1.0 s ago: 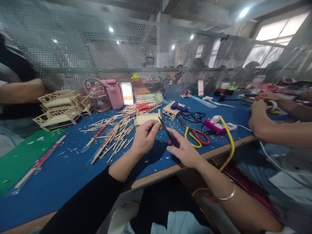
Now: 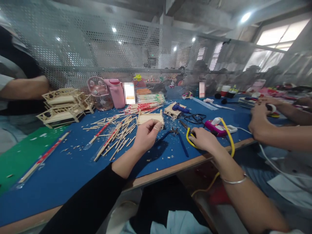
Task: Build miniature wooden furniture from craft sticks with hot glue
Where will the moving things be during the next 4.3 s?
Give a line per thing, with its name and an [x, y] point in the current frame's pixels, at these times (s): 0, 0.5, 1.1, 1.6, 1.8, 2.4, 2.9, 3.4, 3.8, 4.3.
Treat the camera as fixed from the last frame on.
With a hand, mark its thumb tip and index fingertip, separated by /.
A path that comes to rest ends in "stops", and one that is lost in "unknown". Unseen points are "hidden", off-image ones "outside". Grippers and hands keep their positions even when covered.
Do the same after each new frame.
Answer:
scissors with yellow and red handles: [190, 132] [193, 128] [168, 135] [170, 136] [170, 136] [170, 134] [170, 135] [169, 136] [179, 130] [192, 132]
short wooden stick piece: [161, 124] [160, 122] [160, 122] [162, 122] [163, 122] [162, 122] [163, 122] [160, 122] [155, 117] [156, 130]
left hand: [162, 123]/[161, 130] [161, 123]/[161, 129] [160, 122]/[160, 127] [162, 124]/[162, 129] [163, 125]/[162, 129] [161, 123]/[161, 125] [162, 124]/[161, 126] [161, 125]/[158, 129] [154, 120]/[154, 121] [156, 130]/[152, 137]
right hand: [191, 135]/[193, 132] [188, 139]/[189, 127] [171, 153]/[164, 140] [165, 147]/[168, 144] [170, 149]/[170, 147] [167, 148]/[165, 142] [167, 151]/[164, 144] [170, 149]/[168, 145] [174, 140]/[178, 142] [191, 135]/[199, 135]

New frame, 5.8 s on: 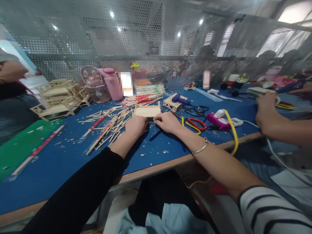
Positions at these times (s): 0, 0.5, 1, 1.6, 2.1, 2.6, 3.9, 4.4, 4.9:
miniature wooden stick bench: [147, 112] [147, 112] [147, 112] [145, 107] [146, 110] [150, 114] hidden [151, 114] [151, 114]
left hand: [148, 122]/[146, 124] [149, 124]/[148, 125] [135, 121]/[132, 119] [134, 99]/[129, 91] [152, 101]/[157, 91] [133, 96]/[132, 92] unknown
right hand: [157, 121]/[154, 122] [155, 122]/[153, 122] [169, 104]/[167, 105] [159, 109]/[159, 110] [163, 110]/[162, 111] [169, 105]/[168, 107] [168, 100]/[167, 102] [167, 101]/[166, 103] [169, 98]/[168, 99]

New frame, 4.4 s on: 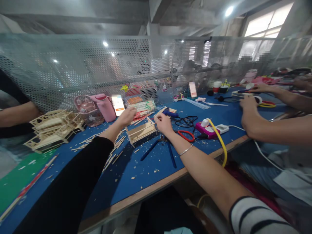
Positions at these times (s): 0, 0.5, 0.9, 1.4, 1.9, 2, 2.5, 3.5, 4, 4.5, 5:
miniature wooden stick bench: [142, 133] [142, 133] [138, 135] [142, 132] [143, 131] [143, 132] [143, 132] [140, 126] [137, 132] [135, 132] [133, 133]
right hand: [156, 118]/[155, 120] [157, 115]/[156, 116] [141, 130]/[143, 128] [141, 136]/[140, 136] [140, 136]/[139, 136] [140, 136]/[140, 136] [141, 135]/[140, 136] [142, 124]/[139, 120] [134, 133]/[136, 131] [136, 130]/[135, 131] [135, 134]/[134, 136]

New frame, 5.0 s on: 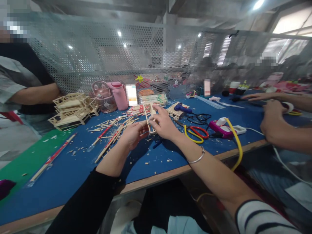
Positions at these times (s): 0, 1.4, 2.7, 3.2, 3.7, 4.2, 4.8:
short wooden stick piece: hidden hidden hidden hidden [151, 121] [144, 119] [147, 121]
left hand: [148, 121]/[149, 124] [152, 125]/[148, 128] [150, 125]/[148, 128] [151, 129]/[146, 119] [149, 123]/[150, 117] [148, 120]/[150, 126] [150, 122]/[151, 127]
right hand: [151, 122]/[149, 123] [153, 122]/[149, 123] [151, 125]/[148, 125] [160, 111]/[159, 112] [147, 121]/[148, 125] [191, 132]/[192, 128] [189, 134]/[187, 125]

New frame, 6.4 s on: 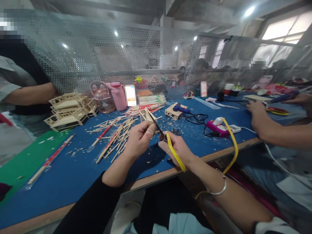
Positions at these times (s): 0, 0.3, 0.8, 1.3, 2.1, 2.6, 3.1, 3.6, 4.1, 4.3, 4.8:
scissors with yellow and red handles: [166, 138] [168, 137] [170, 133] [167, 135] [167, 137] [177, 128] [177, 121] [177, 120] [165, 134] stops
short wooden stick piece: [155, 125] [156, 128] [158, 127] [153, 127] [154, 128] [160, 128] [162, 129] [161, 128] [156, 129] stops
left hand: [154, 126]/[154, 135] [158, 130]/[159, 135] [158, 128]/[157, 129] [157, 131]/[160, 129] [155, 130]/[156, 132] [159, 130]/[159, 128] [161, 134]/[164, 131] [160, 129]/[162, 134] [155, 123]/[154, 126] [155, 125]/[155, 126] [155, 126]/[156, 126]
right hand: [158, 146]/[160, 143] [158, 146]/[160, 135] [159, 143]/[162, 130] [157, 148]/[162, 130] [156, 149]/[160, 133] [166, 129]/[168, 127] [164, 128]/[167, 117] [162, 126]/[166, 116] [157, 143]/[156, 132] stops

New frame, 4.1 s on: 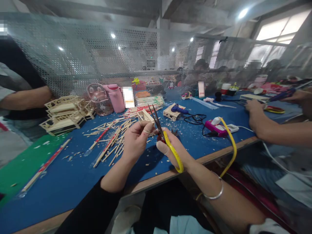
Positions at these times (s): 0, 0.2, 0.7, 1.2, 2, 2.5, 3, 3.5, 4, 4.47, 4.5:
scissors with yellow and red handles: [164, 136] [163, 136] [162, 136] [163, 136] [176, 130] [197, 136] [186, 137] [187, 135] [198, 134] stops
short wooden stick piece: [155, 131] [155, 131] [154, 129] [154, 126] [138, 117] [142, 121] [139, 121] [140, 124] [142, 124] hidden hidden
left hand: [153, 125]/[153, 127] [154, 127]/[154, 128] [154, 127]/[154, 128] [153, 128]/[154, 129] [140, 120]/[142, 125] [142, 121]/[143, 125] [138, 123]/[139, 125] [139, 125]/[141, 126] [142, 125]/[143, 129] [133, 116]/[135, 119] [129, 113]/[132, 116]
right hand: [155, 145]/[154, 133] [155, 146]/[153, 132] [154, 146]/[153, 133] [155, 148]/[153, 134] [168, 138]/[170, 128] [198, 135]/[192, 128] [189, 138]/[187, 132] [193, 138]/[191, 133] [143, 124]/[143, 126] [151, 118]/[151, 120] [153, 116]/[152, 118]

